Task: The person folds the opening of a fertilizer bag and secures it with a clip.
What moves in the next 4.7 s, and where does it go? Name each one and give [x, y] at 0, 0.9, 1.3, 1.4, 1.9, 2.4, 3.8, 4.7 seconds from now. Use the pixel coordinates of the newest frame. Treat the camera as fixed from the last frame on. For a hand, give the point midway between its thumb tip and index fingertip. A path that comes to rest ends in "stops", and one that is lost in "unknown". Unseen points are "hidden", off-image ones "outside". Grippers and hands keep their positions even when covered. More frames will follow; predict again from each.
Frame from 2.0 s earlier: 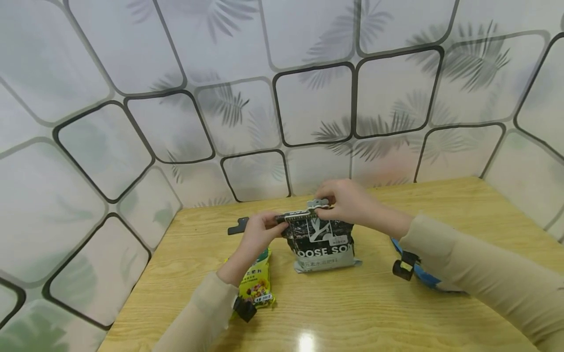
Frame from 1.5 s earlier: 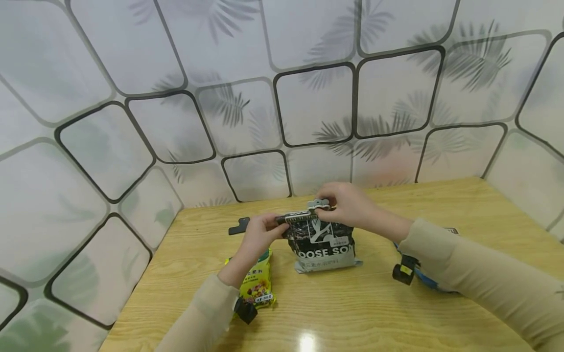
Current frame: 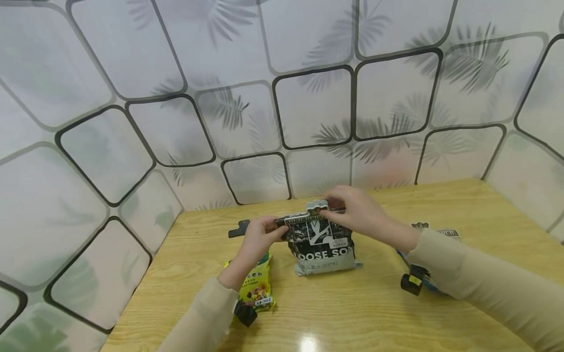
right hand: [321, 209] [331, 213] [336, 214] [336, 214] [338, 215] [342, 215] [349, 222] [356, 228]

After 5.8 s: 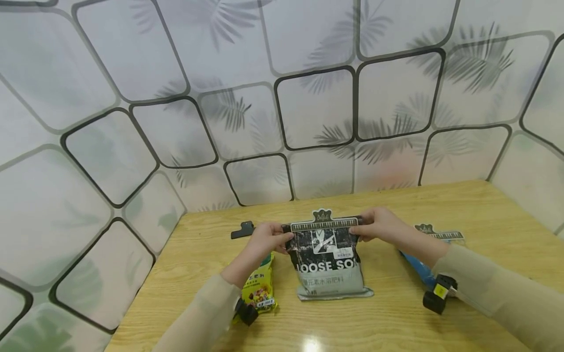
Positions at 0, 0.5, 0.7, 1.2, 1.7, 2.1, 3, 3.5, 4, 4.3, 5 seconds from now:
piano-key clip with crown: [323, 222] [325, 225] [326, 227] [326, 230] [326, 232] [328, 234] stops
left hand: [286, 237] [289, 239] [294, 242] [293, 245] [295, 249] [297, 251] [297, 253] [296, 254] [297, 254] [296, 253] [292, 254]
right hand: [354, 233] [355, 236] [355, 238] [353, 241] [355, 243] [359, 244] [360, 248] [359, 249] [359, 249] [358, 247] [359, 238]

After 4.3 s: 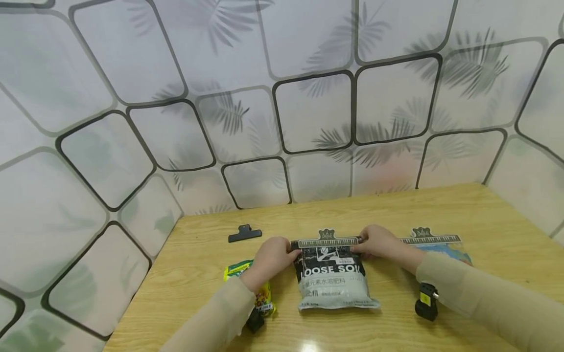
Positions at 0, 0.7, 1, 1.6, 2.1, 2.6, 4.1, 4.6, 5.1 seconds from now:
left hand: [294, 257] [290, 258] [287, 255] [277, 251] [265, 250] [256, 254] [231, 264] [227, 271] [225, 275]
right hand: [356, 251] [357, 241] [358, 239] [356, 233] [347, 237] [336, 239] [298, 254] [288, 261] [281, 266]

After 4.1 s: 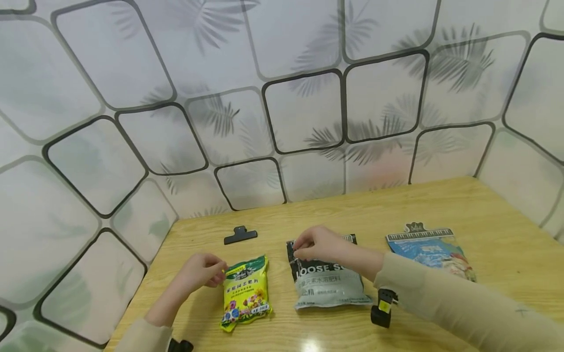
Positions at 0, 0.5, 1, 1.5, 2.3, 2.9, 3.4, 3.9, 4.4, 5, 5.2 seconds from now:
left hand: [227, 267] [224, 274] [221, 277] [222, 285] [225, 289] [227, 290] [227, 289] stops
right hand: [293, 253] [283, 261] [276, 266] [267, 279] [263, 284] [259, 289] [256, 289] [260, 285] stops

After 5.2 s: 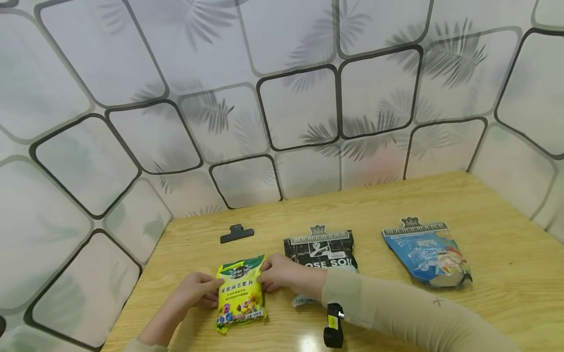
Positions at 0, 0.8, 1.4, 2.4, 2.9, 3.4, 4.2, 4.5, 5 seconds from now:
yellow and green fertilizer bag: [241, 290] [239, 287] [239, 282] [237, 272] [237, 266] [234, 263] stops
left hand: [224, 284] [223, 281] [222, 275] [219, 270] [218, 268] [216, 265] stops
right hand: [258, 279] [257, 276] [257, 271] [257, 264] [256, 261] [254, 258] stops

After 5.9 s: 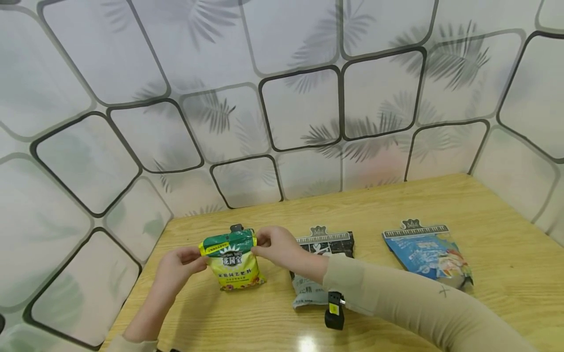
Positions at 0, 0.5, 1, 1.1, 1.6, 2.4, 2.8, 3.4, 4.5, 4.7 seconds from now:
left hand: [209, 256] [203, 246] [202, 248] [203, 248] [206, 251] [208, 255] [209, 257] [209, 258] stops

